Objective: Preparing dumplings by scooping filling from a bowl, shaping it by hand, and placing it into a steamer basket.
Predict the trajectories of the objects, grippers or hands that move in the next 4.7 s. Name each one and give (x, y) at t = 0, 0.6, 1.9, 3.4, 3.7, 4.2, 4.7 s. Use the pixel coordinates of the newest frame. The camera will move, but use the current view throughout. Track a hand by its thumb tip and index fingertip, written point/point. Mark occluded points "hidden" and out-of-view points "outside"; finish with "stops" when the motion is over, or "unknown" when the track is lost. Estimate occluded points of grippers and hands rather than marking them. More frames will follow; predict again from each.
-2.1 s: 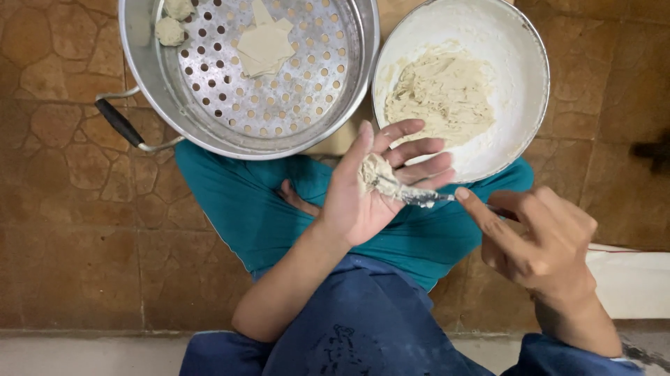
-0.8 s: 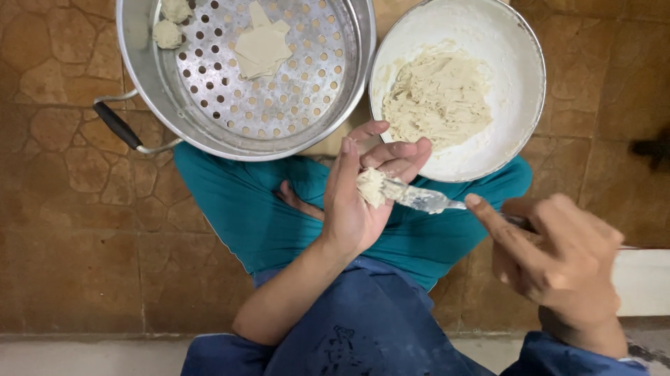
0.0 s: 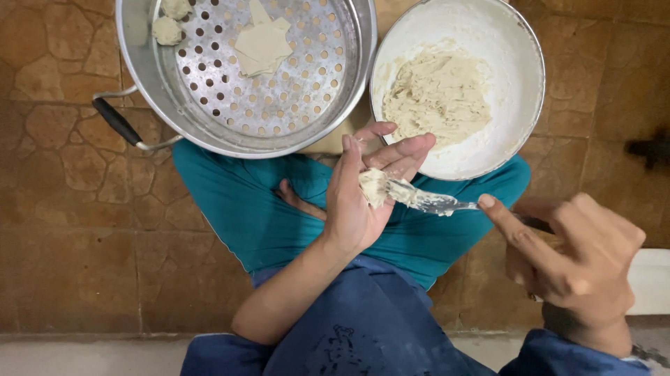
metal fork with dark handle: (465, 206) (459, 207) (461, 200) (509, 150) (476, 136) (468, 131) (490, 157)
dumpling with pale filling: (374, 186) (373, 187) (378, 181) (367, 171) (367, 172) (365, 167) (367, 163)
left hand: (347, 139)/(387, 129) (347, 141)/(388, 131) (351, 139)/(380, 101) (338, 126)/(379, 111) (341, 126)/(382, 111) (341, 123)/(380, 108) (343, 120)/(380, 102)
right hand: (523, 222)/(487, 197) (511, 214)/(478, 197) (508, 209)/(480, 193) (535, 153)/(530, 155) (495, 140)/(502, 151) (476, 138)/(469, 126) (506, 161)/(496, 154)

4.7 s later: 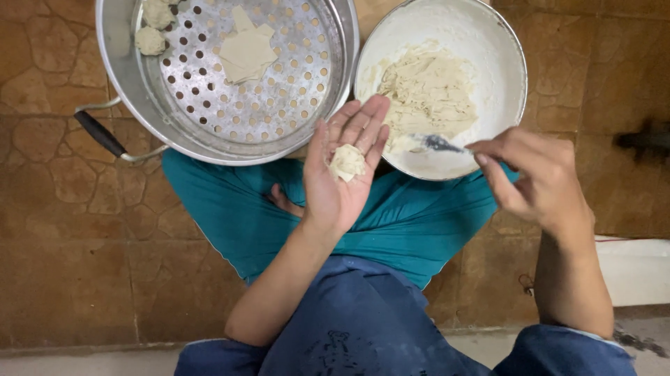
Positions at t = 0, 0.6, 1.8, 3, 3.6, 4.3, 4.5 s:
metal fork with dark handle: (467, 151) (436, 179) (442, 200) (439, 197) (441, 192) stops
dumpling with pale filling: (347, 163) (369, 181) (365, 192) (352, 184) (362, 178) stops
left hand: (320, 122)/(357, 103) (366, 141)/(400, 133) (366, 152)/(374, 122) (360, 158)/(367, 108) (353, 129)/(391, 100) (356, 147)/(378, 92) (343, 155)/(403, 105)
right hand: (482, 155)/(472, 148) (479, 163)/(446, 163) (482, 193)/(466, 195) (488, 192)/(457, 188) (488, 177)/(461, 182) (493, 189)/(470, 185) (495, 177)/(467, 180)

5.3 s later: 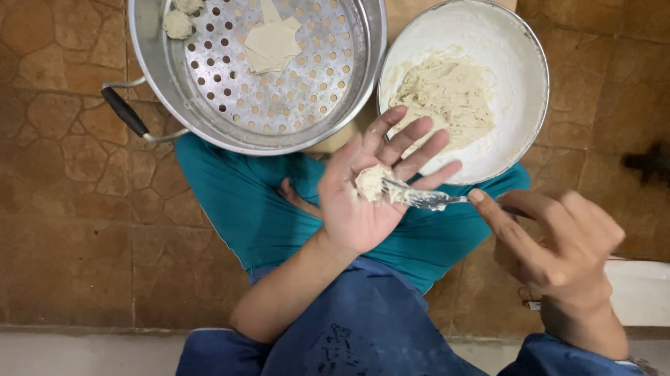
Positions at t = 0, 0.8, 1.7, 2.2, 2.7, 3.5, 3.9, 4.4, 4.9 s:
metal fork with dark handle: (456, 200) (469, 210) (457, 210) (476, 213) (465, 205) (457, 215) (453, 206) (536, 155) (494, 130)
dumpling with pale filling: (372, 183) (374, 184) (378, 185) (370, 182) (373, 186) (377, 187) (381, 179) (366, 169) (372, 172)
left hand: (356, 136)/(401, 109) (364, 135)/(393, 113) (331, 136)/(386, 105) (365, 143)/(380, 101) (366, 148)/(401, 106) (336, 141)/(389, 112) (377, 131)/(415, 111) (333, 121)/(380, 101) (340, 126)/(388, 109)
right hand: (503, 196)/(476, 193) (524, 215)/(493, 206) (506, 219)/(474, 203) (532, 218)/(499, 207) (514, 208)/(484, 201) (512, 225)/(474, 206) (501, 201)/(470, 198) (554, 151)/(553, 151) (512, 131)/(513, 137)

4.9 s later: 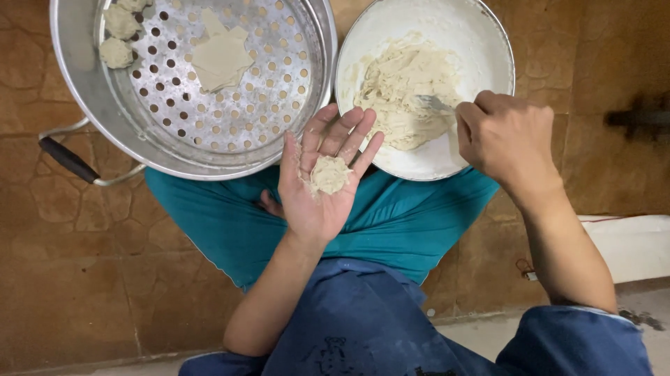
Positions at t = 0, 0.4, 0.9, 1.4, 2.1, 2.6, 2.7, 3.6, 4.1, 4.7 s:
metal fork with dark handle: (453, 110) (439, 112) (462, 113) (415, 166) (423, 185) (421, 195) (423, 200) (416, 200) (415, 191) (406, 193)
dumpling with pale filling: (329, 174) (330, 172) (325, 165) (354, 177) (353, 205) (346, 218) (345, 222) (339, 224) (320, 216) (328, 210)
left hand: (287, 134)/(333, 108) (289, 134)/(334, 106) (286, 128)/(327, 101) (323, 130)/(378, 110) (321, 162)/(376, 138) (347, 187)/(379, 168) (345, 189)/(375, 173) (347, 203)/(358, 173) (294, 186)/(341, 174) (312, 167)/(343, 142)
right hand: (471, 108)/(472, 114) (453, 108)/(453, 110) (474, 112)/(468, 111) (463, 168)/(426, 163) (466, 194)/(435, 179) (469, 197)/(433, 188) (474, 205)/(438, 193) (456, 193)/(426, 193) (458, 193)/(425, 185) (453, 195)/(416, 185)

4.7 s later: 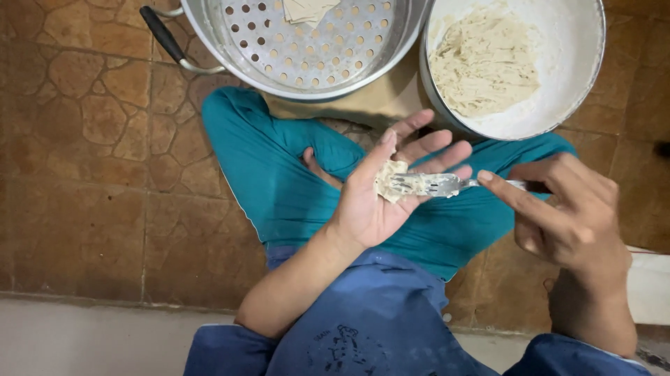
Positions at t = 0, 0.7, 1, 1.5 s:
metal fork with dark handle: (469, 183) (474, 193) (469, 188) (476, 196)
left hand: (386, 133)/(426, 112) (350, 124)/(427, 97) (386, 126)/(428, 103) (326, 131)/(413, 93)
right hand: (520, 194)/(486, 175) (530, 197)/(495, 189) (525, 193)/(487, 183) (529, 194)/(496, 192)

